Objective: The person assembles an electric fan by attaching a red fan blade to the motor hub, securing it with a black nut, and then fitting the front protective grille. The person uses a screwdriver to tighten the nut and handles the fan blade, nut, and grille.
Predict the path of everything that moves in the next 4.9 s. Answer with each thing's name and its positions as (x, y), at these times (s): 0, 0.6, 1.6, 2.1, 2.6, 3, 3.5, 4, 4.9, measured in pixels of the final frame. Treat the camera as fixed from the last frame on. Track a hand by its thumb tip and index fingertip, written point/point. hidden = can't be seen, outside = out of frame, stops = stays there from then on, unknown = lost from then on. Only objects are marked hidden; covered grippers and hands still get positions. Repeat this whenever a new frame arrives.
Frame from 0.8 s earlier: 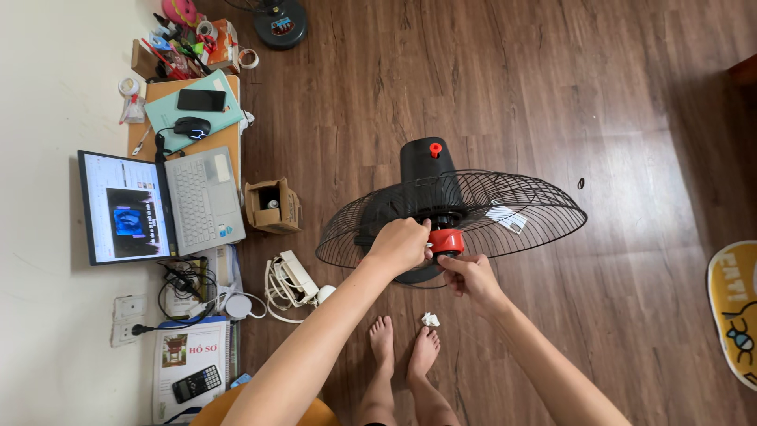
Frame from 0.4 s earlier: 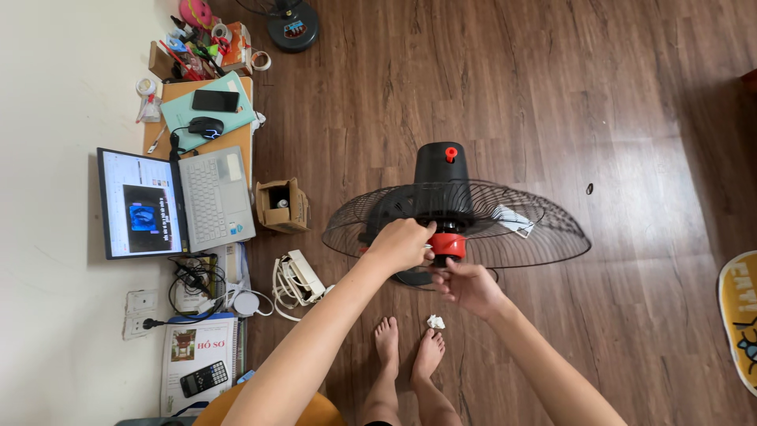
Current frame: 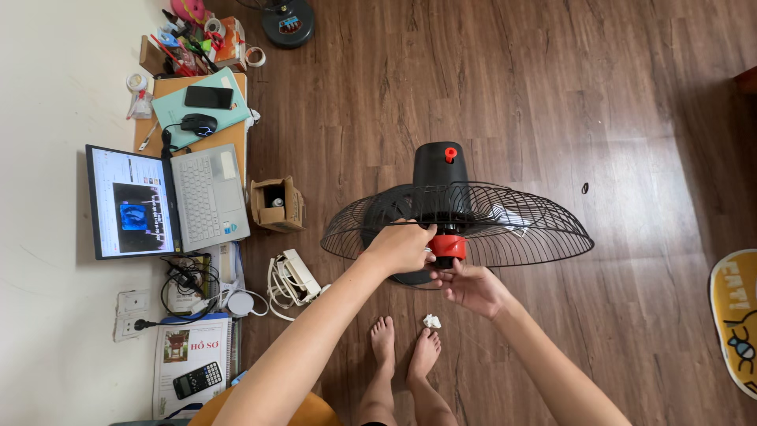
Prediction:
black fan nut: (446, 263) (450, 259) (479, 220) stops
black wire front fan grille: hidden hidden outside outside outside outside (364, 396) outside outside
black plastic grille rim ring: hidden hidden outside outside outside outside (358, 378) (331, 416) outside
left hand: (430, 255)/(431, 224) (435, 255)/(433, 228) outside outside outside outside outside outside outside
right hand: (456, 259)/(438, 262) (454, 257)/(444, 268) (393, 423)/(383, 414) outside/(392, 423) outside (431, 409)/(436, 410) (464, 317)/(467, 319) (436, 346)/(443, 348) (395, 384)/(381, 365)

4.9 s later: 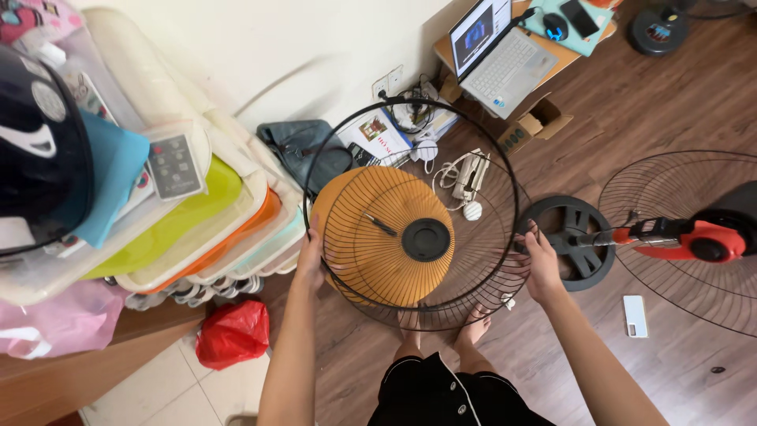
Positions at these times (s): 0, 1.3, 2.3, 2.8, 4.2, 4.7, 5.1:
black wire front fan grille: (426, 239) (715, 315) (723, 254) (649, 241) (724, 80) (718, 94) (710, 102)
black plastic grille rim ring: (410, 204) (700, 203) (672, 185) (465, 209) (492, 197) stops
white tissue: hidden hidden hidden hidden outside (483, 21) (471, 17)
left hand: (311, 227)/(315, 217) (609, 198)/(612, 202) (631, 158)/(618, 169) (377, 213)/(385, 216) outside (488, 36)/(484, 37) (479, 46)/(461, 47)
right hand: (531, 233)/(524, 221) outside/(736, 364) (726, 275)/(705, 283) (699, 225)/(686, 237) (751, 111)/(740, 125) (732, 119)/(724, 136) (728, 121)/(716, 136)

